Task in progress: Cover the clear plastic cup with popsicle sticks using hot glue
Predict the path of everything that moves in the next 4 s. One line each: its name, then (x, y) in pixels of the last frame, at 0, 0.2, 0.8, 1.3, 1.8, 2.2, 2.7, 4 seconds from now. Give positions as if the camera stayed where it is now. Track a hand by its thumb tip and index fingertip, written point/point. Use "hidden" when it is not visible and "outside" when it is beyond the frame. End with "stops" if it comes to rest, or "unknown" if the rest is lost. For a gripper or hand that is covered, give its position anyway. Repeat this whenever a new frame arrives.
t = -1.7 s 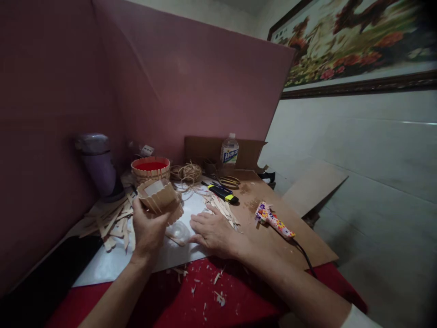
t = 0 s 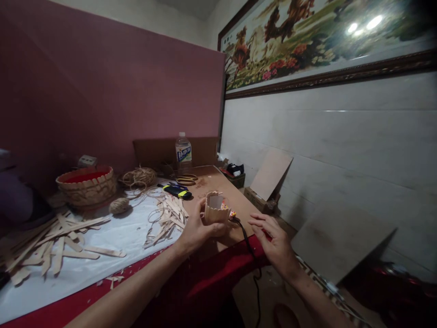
plastic cup covered with popsicle sticks: (216, 212) (216, 212) (215, 216) (213, 217) (211, 219) (211, 220) (212, 219) (120, 216)
left hand: (225, 223)/(215, 201) (210, 213)/(201, 201) (203, 266)/(208, 247) (191, 272)/(199, 278) (188, 268)/(193, 278) (187, 268)/(192, 278) (187, 269)/(189, 281) (130, 215)/(127, 205)
right hand: (254, 224)/(247, 223) (241, 219)/(235, 208) (228, 215)/(223, 214) (224, 218)/(218, 216) (221, 224)/(216, 226) (225, 223)/(221, 228) (227, 224)/(217, 219) (129, 209)/(136, 198)

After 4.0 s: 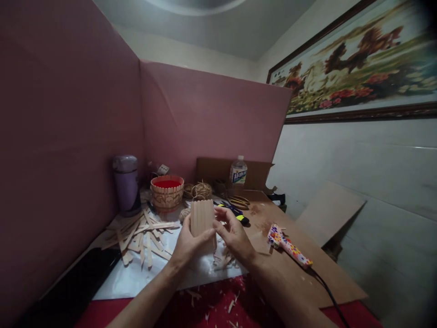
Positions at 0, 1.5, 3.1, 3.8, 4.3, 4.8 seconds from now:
plastic cup covered with popsicle sticks: (203, 224) (208, 226) (196, 218) (198, 224) stops
left hand: (214, 227)/(201, 214) (201, 220)/(207, 208) (196, 212)/(197, 210) (249, 253)/(261, 232) outside (201, 220)/(195, 216)
right hand: (213, 220)/(214, 210) (209, 249)/(218, 217) (221, 234)/(222, 229) unknown

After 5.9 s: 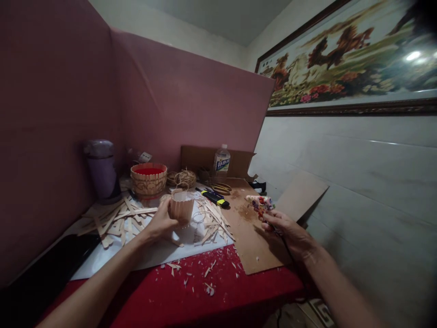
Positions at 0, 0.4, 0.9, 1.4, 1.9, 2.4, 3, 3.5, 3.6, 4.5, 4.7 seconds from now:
floral hot glue gun: (262, 205) (247, 209) (216, 218) (208, 223) (209, 223) (210, 222) (209, 220) (209, 218) (209, 217) (214, 214) (214, 213)
left hand: (187, 220)/(182, 201) (190, 206)/(185, 196) (179, 202)/(191, 203) (179, 201)/(192, 202) (178, 201)/(190, 201) (178, 200)/(191, 201) (179, 201)/(194, 203) (180, 202)/(193, 203) (181, 202)/(193, 203) (182, 204)/(194, 213) (182, 204)/(193, 212)
right hand: (261, 215)/(263, 217) (246, 221)/(248, 233) (211, 231)/(228, 254) (200, 236)/(217, 247) (201, 237)/(218, 252) (201, 235)/(216, 251) (201, 233)/(218, 250) (200, 230)/(210, 244) (201, 229)/(209, 244) (208, 227)/(204, 242) (208, 227)/(204, 240)

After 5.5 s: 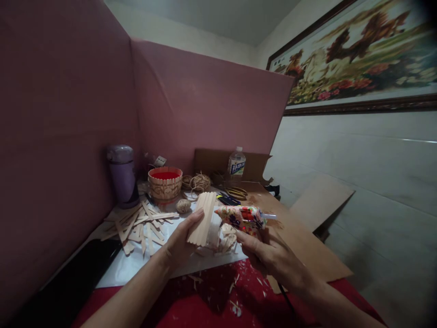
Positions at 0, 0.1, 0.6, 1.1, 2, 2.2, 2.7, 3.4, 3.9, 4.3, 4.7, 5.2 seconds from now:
floral hot glue gun: (243, 218) (243, 218) (245, 216) (246, 214) (249, 212) stops
right hand: (239, 238)/(234, 246) (239, 239)/(235, 248) (239, 231)/(236, 248) (239, 225)/(234, 242) (240, 222)/(254, 254) (240, 222)/(261, 257) (241, 221)/(260, 253) (242, 220)/(257, 249) (242, 221)/(256, 251) (241, 220)/(259, 253) (241, 221)/(260, 255) (243, 220)/(255, 254)

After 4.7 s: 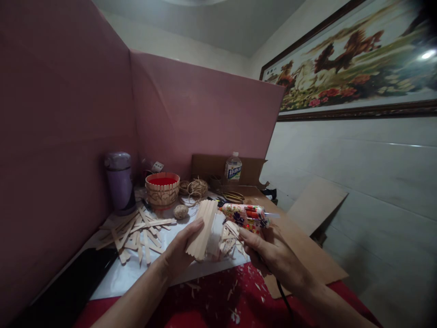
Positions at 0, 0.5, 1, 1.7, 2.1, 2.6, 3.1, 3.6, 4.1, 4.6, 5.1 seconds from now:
plastic cup covered with popsicle sticks: (205, 231) (204, 229) (200, 226) (186, 211) (176, 203) (161, 198) (163, 198) (185, 213) (202, 226) (208, 231) (208, 232)
floral hot glue gun: (247, 217) (247, 214) (269, 206) (265, 233) (277, 241) stops
wooden popsicle stick: hidden hidden hidden (188, 254) (188, 254) (188, 254) (184, 235) (219, 228) (223, 229) (219, 233) (218, 233)
left hand: (204, 219)/(220, 226) (202, 218)/(217, 224) (198, 214)/(210, 219) (183, 203)/(192, 200) (167, 194)/(179, 188) (148, 189)/(159, 182) (150, 190)/(160, 182) (182, 204)/(191, 201) (204, 218)/(213, 221) (208, 220)/(217, 224) (210, 221)/(219, 223)
right hand: (238, 226)/(257, 259) (239, 225)/(252, 258) (266, 211)/(268, 213) (266, 230)/(259, 227) (209, 249)/(205, 253) (187, 246)/(186, 239) (194, 244)/(190, 243) (215, 220)/(214, 204) (229, 208)/(229, 204) (225, 208)/(225, 205) (222, 210)/(223, 207)

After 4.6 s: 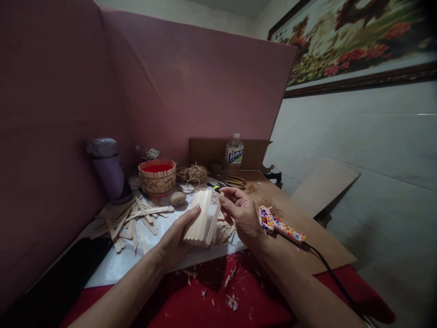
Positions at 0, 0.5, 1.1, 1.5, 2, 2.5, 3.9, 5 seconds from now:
wooden popsicle stick: (214, 221) (212, 222) (213, 223) (212, 223) (212, 222) (211, 222) (205, 213) (210, 220)
left hand: (202, 208)/(213, 211) (204, 209)/(216, 210) (205, 210)/(213, 209) (206, 211)/(212, 207) (204, 210)/(211, 206) (203, 211)/(209, 204) (197, 206)/(211, 206) (203, 212)/(203, 197)
right hand: (219, 195)/(221, 191) (216, 197)/(219, 193) (216, 198)/(217, 194) (215, 198)/(217, 195) (213, 206)/(220, 188) (213, 207)/(216, 190) (203, 222)/(213, 188) (213, 204)/(219, 185)

